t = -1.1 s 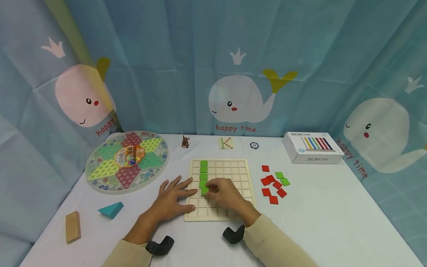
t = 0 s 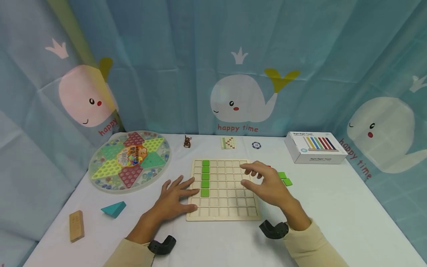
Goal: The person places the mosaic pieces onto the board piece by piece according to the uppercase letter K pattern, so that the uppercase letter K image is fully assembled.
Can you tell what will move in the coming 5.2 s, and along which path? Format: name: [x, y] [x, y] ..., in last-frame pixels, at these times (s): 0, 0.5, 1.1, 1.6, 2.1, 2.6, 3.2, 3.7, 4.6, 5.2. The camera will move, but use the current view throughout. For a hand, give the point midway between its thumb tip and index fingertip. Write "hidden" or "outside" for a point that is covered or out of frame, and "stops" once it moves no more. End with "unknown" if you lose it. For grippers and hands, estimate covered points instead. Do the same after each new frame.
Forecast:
green square tile: [288, 182] [288, 182] [288, 182] [288, 182] [299, 180] [295, 180] [264, 183] [226, 189] [205, 201] [205, 202]
right hand: [237, 176] [284, 170] [288, 178] [288, 185] [299, 184] [295, 183] [264, 187] [224, 192] [202, 203] [237, 180]

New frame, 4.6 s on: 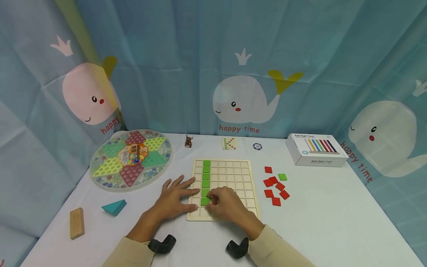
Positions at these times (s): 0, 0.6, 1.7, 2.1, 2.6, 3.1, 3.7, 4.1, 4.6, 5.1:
green square tile: [283, 177] [283, 177] [283, 177] [284, 176] [291, 174] [296, 172] [287, 189] [266, 198] [228, 206] [209, 210]
right hand: [203, 203] [238, 180] [284, 173] [281, 178] [289, 178] [296, 175] [285, 191] [263, 202] [224, 210] [205, 213]

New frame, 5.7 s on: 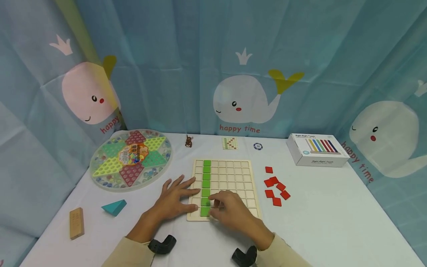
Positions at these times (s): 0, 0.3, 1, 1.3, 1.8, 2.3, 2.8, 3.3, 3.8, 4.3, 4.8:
red square tile: [269, 170] [269, 170] [269, 170] [269, 170] [269, 169] [267, 161] [254, 158] [241, 163] stops
right hand: [205, 207] [231, 187] [266, 167] [268, 168] [267, 171] [264, 163] [251, 159] [238, 163] [235, 163] [250, 157] [268, 167]

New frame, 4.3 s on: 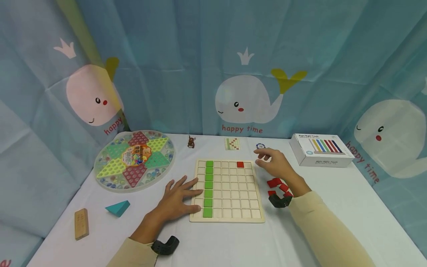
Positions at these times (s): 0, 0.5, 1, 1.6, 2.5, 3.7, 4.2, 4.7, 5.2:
red square tile: [272, 184] [272, 184] [272, 184] [272, 181] [266, 167] [235, 171] stops
right hand: [252, 158] [271, 168] [269, 180] [270, 183] [262, 169] [231, 171] [233, 165] [253, 164] [268, 179]

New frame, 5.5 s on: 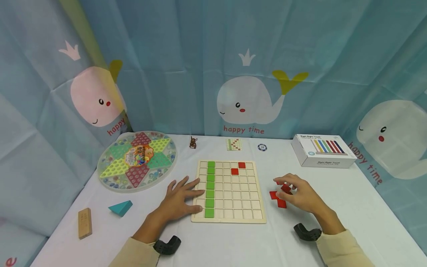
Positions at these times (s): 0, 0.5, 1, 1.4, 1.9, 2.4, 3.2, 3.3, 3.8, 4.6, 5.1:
red square tile: [274, 195] [274, 195] [276, 191] [274, 183] [257, 175] [235, 175] [227, 178] stops
right hand: [272, 189] [271, 198] [273, 194] [270, 186] [252, 176] [230, 175] [222, 178] [222, 177] [241, 173] [281, 193] [280, 205]

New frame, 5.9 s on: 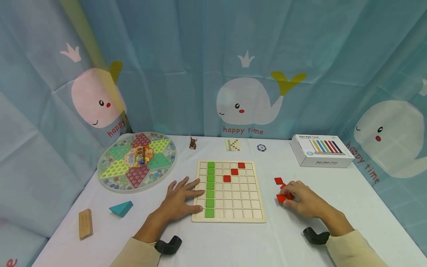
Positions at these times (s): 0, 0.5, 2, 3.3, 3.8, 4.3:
red square tile: [282, 198] [279, 185] [223, 185] [219, 186] stops
right hand: [280, 202] [277, 189] [218, 187] [262, 171] [275, 176] [276, 180]

